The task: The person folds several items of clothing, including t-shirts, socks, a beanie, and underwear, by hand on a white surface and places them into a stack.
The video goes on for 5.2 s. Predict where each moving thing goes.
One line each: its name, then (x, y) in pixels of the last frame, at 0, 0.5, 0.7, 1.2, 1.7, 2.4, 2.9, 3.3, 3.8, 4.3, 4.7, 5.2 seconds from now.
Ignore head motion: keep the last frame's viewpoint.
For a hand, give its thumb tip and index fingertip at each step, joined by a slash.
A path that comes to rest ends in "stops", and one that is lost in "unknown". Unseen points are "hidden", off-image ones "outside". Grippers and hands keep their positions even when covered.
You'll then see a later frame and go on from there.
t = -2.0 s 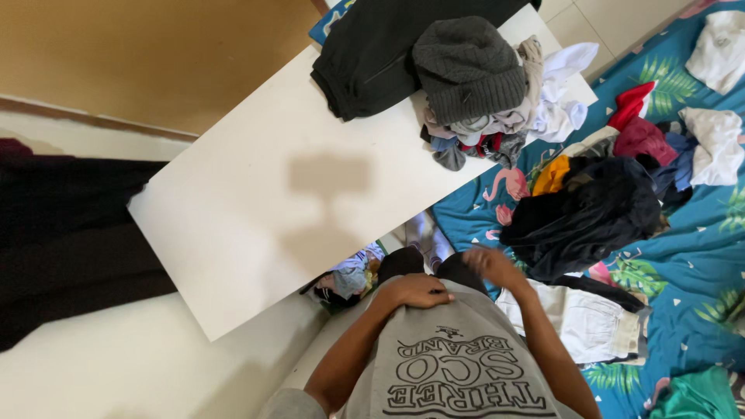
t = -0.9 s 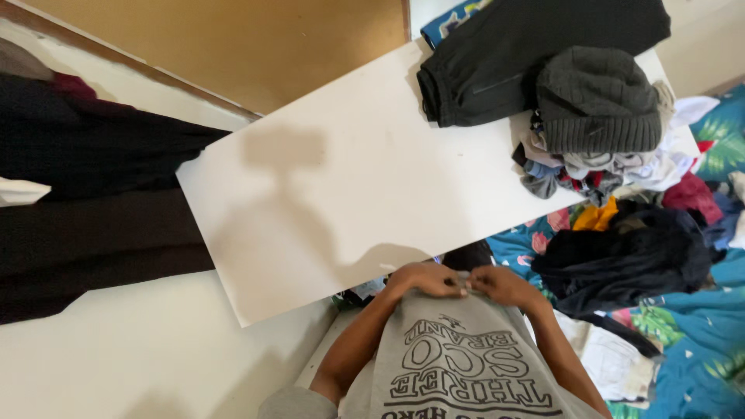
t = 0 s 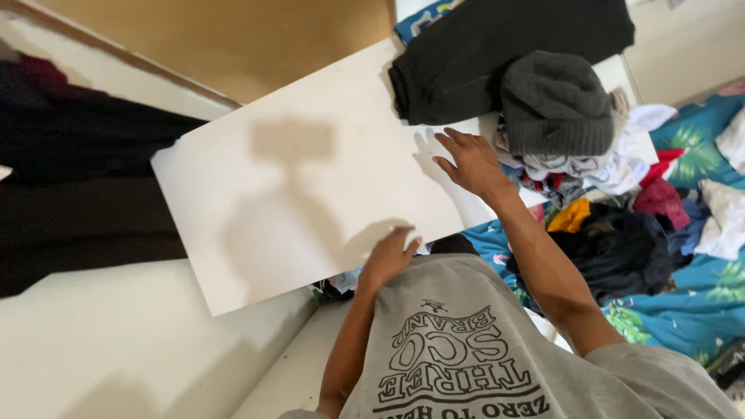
dark grey knit beanie: (555, 104) (555, 104) (575, 118) (520, 100) (507, 89) (702, 104) (646, 102) (649, 105) (632, 98) stops
grey briefs with blue waistband: hidden hidden hidden (567, 134) (567, 134) (567, 134) (567, 134) (571, 149) (498, 171) (433, 206) (388, 222) (361, 210)
left hand: (420, 239)/(412, 229) (505, 176)/(504, 148) (537, 174)/(544, 132) (528, 155)/(518, 118) (508, 129)/(506, 91) (674, 167)/(714, 123) (588, 204)/(617, 149) (566, 188)/(588, 149) (476, 171)/(495, 149) (361, 223)/(407, 201) (385, 222)/(382, 197) (328, 233)/(306, 241)
right hand: (437, 162)/(439, 135) (612, 170)/(643, 131) (617, 165)/(626, 134) (554, 162)/(556, 139) (572, 168)/(611, 134) outside (696, 116)/(708, 99) (721, 106)/(706, 97) (640, 132)/(625, 128) (451, 189)/(437, 176) (404, 208)/(376, 205) (388, 201)/(378, 188)

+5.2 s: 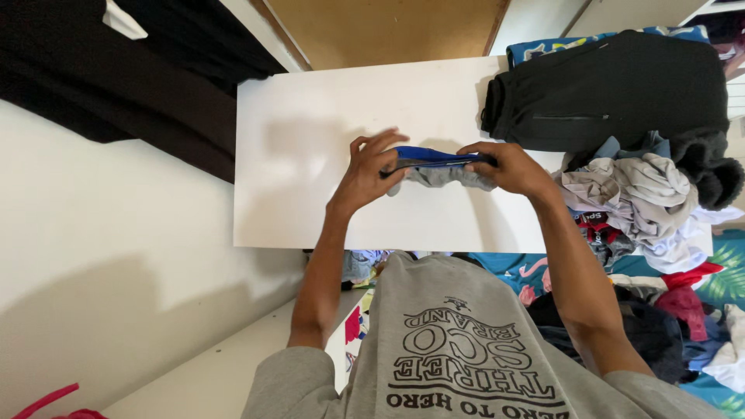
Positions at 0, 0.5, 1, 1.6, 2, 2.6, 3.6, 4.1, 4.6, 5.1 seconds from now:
grey briefs with blue waistband: (438, 168) (429, 178) (435, 181) (428, 182) (422, 175) (415, 180) (393, 192) (383, 197) (376, 201) (373, 205)
left hand: (405, 174)/(384, 173) (377, 178)/(362, 175) (380, 177)/(364, 169) (397, 167)/(385, 148) (429, 220)/(422, 188) (441, 240)/(437, 208) (391, 247)/(389, 235) (403, 252)/(393, 236) (380, 249)/(381, 257) (376, 247)/(361, 244)
right hand: (468, 168)/(461, 153) (479, 166)/(483, 165) (496, 179)/(499, 167) (470, 170)/(471, 150) (443, 182)/(444, 158) (480, 176)/(457, 154) (392, 164)/(385, 161) (406, 179)/(403, 176) (344, 173)/(341, 171) (349, 181)/(340, 158)

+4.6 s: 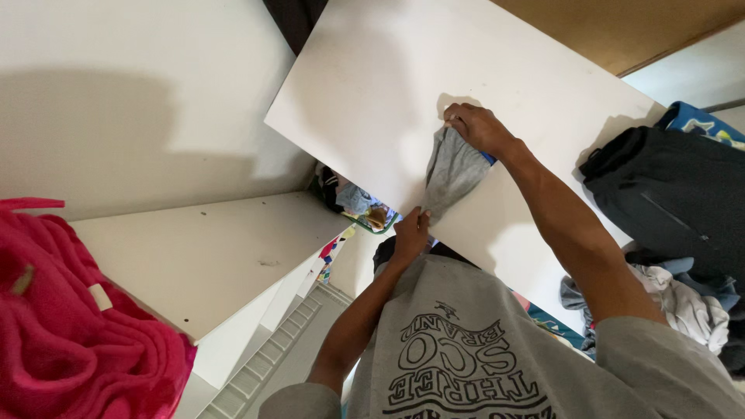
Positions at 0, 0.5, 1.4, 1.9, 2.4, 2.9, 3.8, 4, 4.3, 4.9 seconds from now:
grey briefs with blue waistband: (455, 166) (453, 170) (486, 159) (491, 156) (491, 157) (498, 152) (503, 141) (497, 138) (499, 144) (505, 149)
left hand: (428, 213)/(423, 221) (432, 212)/(416, 199) (469, 227)/(471, 192) (451, 228)/(459, 188) (438, 211)/(464, 188) (480, 193)/(492, 167) (506, 159)/(523, 133) (508, 160)/(521, 134) (512, 162)/(515, 132) (528, 165)/(527, 130)
right hand: (450, 121)/(446, 116) (450, 133)/(456, 102) (471, 172)/(474, 142) (471, 215)/(464, 190) (468, 215)/(467, 201) (494, 189)/(498, 177) (511, 162)/(531, 139) (507, 163)/(527, 141) (547, 185)/(572, 161) (721, 292)/outside

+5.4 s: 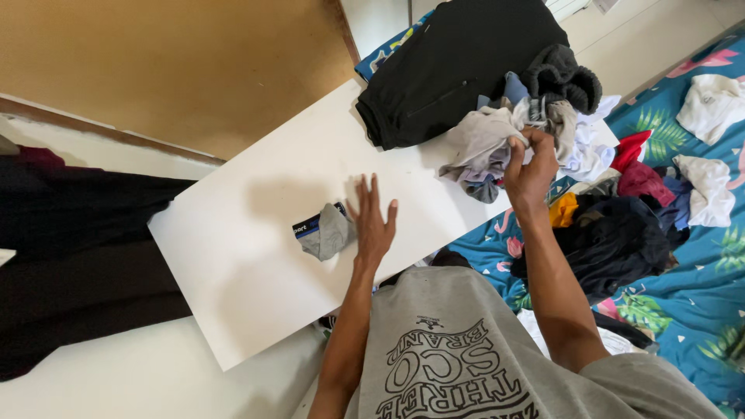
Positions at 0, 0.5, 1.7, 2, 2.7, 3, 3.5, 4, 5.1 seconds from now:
grey briefs with blue waistband: (324, 230) (324, 230) (324, 230) (324, 230) (324, 230) (316, 229) (292, 259) (239, 311) (211, 348)
light grey briefs with black lettered waistband: (487, 137) (423, 194) (400, 176) (397, 179) (391, 186) (394, 183) (405, 231) stops
left hand: (397, 201)/(372, 176) (414, 193)/(412, 182) (417, 208)/(403, 197) (427, 237)/(399, 196) (387, 236)/(367, 210) (352, 235)/(326, 214) (326, 270)/(294, 252) (266, 325)/(237, 312) (235, 360)/(209, 348)
right hand: (515, 137)/(526, 134) (448, 161)/(442, 172) (422, 205)/(433, 204) (412, 199)/(425, 177) (408, 219)/(398, 199) (369, 214)/(362, 190) (320, 268)/(300, 245) (259, 333)/(240, 310) (226, 366)/(208, 347)

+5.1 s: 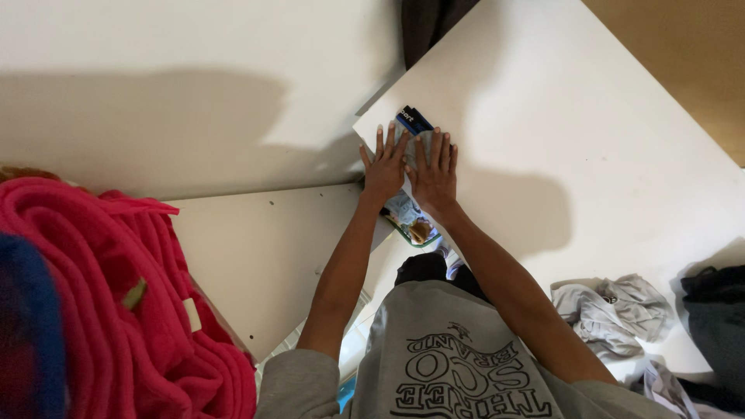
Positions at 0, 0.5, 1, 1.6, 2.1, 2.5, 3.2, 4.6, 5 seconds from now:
light grey briefs with black lettered waistband: (612, 312) (612, 312) (620, 262) (627, 250) (622, 264) (630, 254) (626, 220) (570, 225) (553, 216)
left hand: (403, 164)/(407, 132) (428, 175)/(427, 151) (542, 269)/(563, 257) (599, 299)/(623, 278) (695, 280)/(685, 269) (713, 266)/(702, 259) (682, 159)/(660, 157) (524, 197)/(536, 202) (542, 212)/(529, 183)
right hand: (407, 167)/(420, 138) (437, 198)/(449, 168) (586, 292)/(605, 279) (614, 294)/(622, 287) (674, 296)/(715, 265) (696, 296)/(705, 268) (699, 283)/(693, 276) (666, 275)/(664, 272) (601, 251)/(611, 240)

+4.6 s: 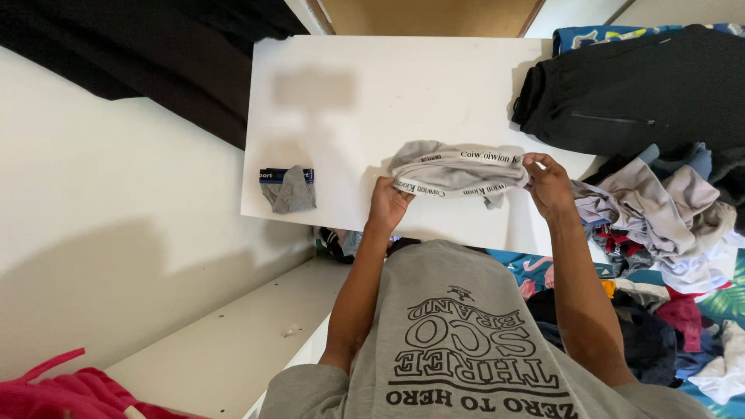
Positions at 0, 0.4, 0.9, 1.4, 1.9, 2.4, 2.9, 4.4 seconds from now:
light grey briefs with black lettered waistband: (454, 171) (435, 173) (442, 170) (474, 165) (486, 165) (476, 160) (469, 159) (476, 151)
left hand: (391, 176)/(405, 173) (412, 177)/(388, 163) (424, 179)/(409, 147) (446, 175)/(443, 166) (463, 179)/(461, 165) (423, 138)/(424, 139) (442, 166)/(439, 165) (427, 115)/(412, 112)
right hand: (525, 159)/(523, 158) (467, 175)/(466, 162) (451, 163)/(453, 171) (502, 155)/(512, 147) (483, 171)/(486, 163) (529, 165)/(531, 164) (502, 172)/(503, 166) (510, 131)/(527, 127)

